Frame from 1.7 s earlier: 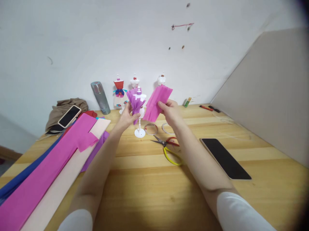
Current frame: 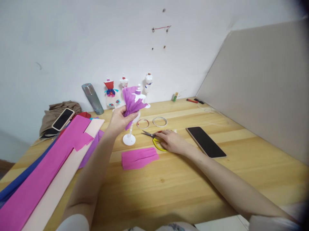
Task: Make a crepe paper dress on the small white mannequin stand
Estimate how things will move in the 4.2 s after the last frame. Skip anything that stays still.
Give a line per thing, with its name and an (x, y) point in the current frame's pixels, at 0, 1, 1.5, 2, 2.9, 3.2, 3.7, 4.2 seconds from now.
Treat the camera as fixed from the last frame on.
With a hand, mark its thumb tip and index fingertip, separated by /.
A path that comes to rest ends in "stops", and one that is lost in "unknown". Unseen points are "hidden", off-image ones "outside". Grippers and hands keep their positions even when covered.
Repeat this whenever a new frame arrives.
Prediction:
white mannequin stand with purple crepe paper: (134, 110) (124, 109) (124, 114) (125, 114) (127, 117) (128, 117) (127, 117) (126, 110)
yellow and red handled scissors: (156, 139) (157, 139) (165, 125) (151, 117) (150, 121) (150, 122) (152, 121) (158, 112)
left hand: (138, 113)/(136, 112) (128, 110)/(125, 109) (128, 111)/(124, 112) (129, 113)/(124, 116) (132, 117)/(131, 119) (132, 117)/(131, 118) (131, 117)/(129, 119) (130, 113)/(124, 117)
right hand: (161, 140)/(154, 135) (163, 144)/(155, 135) (166, 135)/(160, 121) (144, 127)/(144, 112) (141, 130)/(138, 114) (141, 130)/(139, 114) (144, 128)/(142, 114) (149, 117)/(148, 108)

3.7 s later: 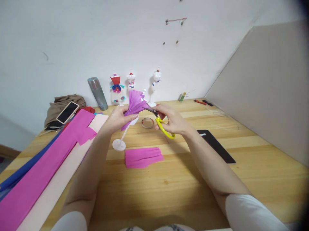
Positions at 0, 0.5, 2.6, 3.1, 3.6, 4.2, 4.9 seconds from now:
white mannequin stand with purple crepe paper: (133, 114) (133, 107) (129, 115) (134, 116) stops
yellow and red handled scissors: (159, 120) (167, 112) (172, 111) (163, 117) (160, 120) stops
right hand: (151, 127)/(149, 113) (157, 116)/(156, 107) (162, 115)/(159, 105) (152, 122)/(151, 115) (148, 124)/(149, 114) (147, 123)/(150, 115) (147, 123)/(154, 119)

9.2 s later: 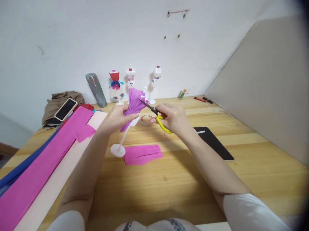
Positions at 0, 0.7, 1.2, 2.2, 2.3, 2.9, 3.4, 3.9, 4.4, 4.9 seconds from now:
white mannequin stand with purple crepe paper: (133, 114) (131, 109) (131, 103) stops
left hand: (138, 114)/(132, 117) (136, 110)/(128, 114) (134, 107)/(128, 111) (132, 105)/(127, 105) stops

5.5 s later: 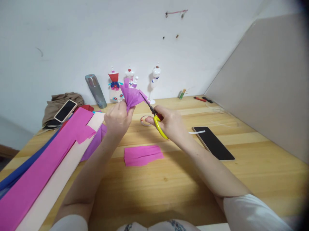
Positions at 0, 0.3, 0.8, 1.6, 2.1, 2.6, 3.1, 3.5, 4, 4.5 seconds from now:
white mannequin stand with purple crepe paper: (130, 101) (132, 102) (134, 105) (135, 105) (135, 105) (135, 105) (134, 105) (125, 108) stops
yellow and red handled scissors: (156, 116) (157, 116) (157, 116) (158, 116) (158, 116) (158, 116) (159, 116) (166, 115) (158, 135) (152, 133)
left hand: (131, 105)/(126, 108) (132, 108)/(127, 110) (135, 110)/(128, 112) (137, 110)/(129, 113) (136, 111)/(129, 113) (136, 111)/(129, 113) (134, 110)/(128, 113) (128, 106)/(125, 108) (128, 109)/(128, 104) (127, 108)/(127, 105)
right hand: (143, 116)/(154, 119) (144, 117)/(153, 117) (145, 116)/(155, 116) (145, 116)/(155, 117) (144, 116)/(156, 119) (145, 116)/(158, 119) (146, 116)/(158, 117) (154, 119)/(163, 121) (157, 139)/(154, 135) (152, 138)/(149, 133)

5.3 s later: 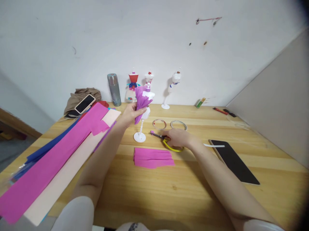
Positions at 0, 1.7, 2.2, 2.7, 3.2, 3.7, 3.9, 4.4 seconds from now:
white mannequin stand with purple crepe paper: (143, 109) hidden (147, 105) (142, 101) (145, 108) (149, 112) (151, 113) (150, 110)
yellow and red handled scissors: (166, 141) (162, 142) (161, 141) (164, 134) (180, 124) (186, 119) (185, 120) (183, 120)
right hand: (170, 140)/(159, 136) (165, 138)/(159, 135) (168, 142)/(156, 136) (167, 136)/(157, 130) (174, 133)/(172, 125) (172, 120)/(172, 114) (171, 122)/(171, 115) (167, 120)/(173, 117)

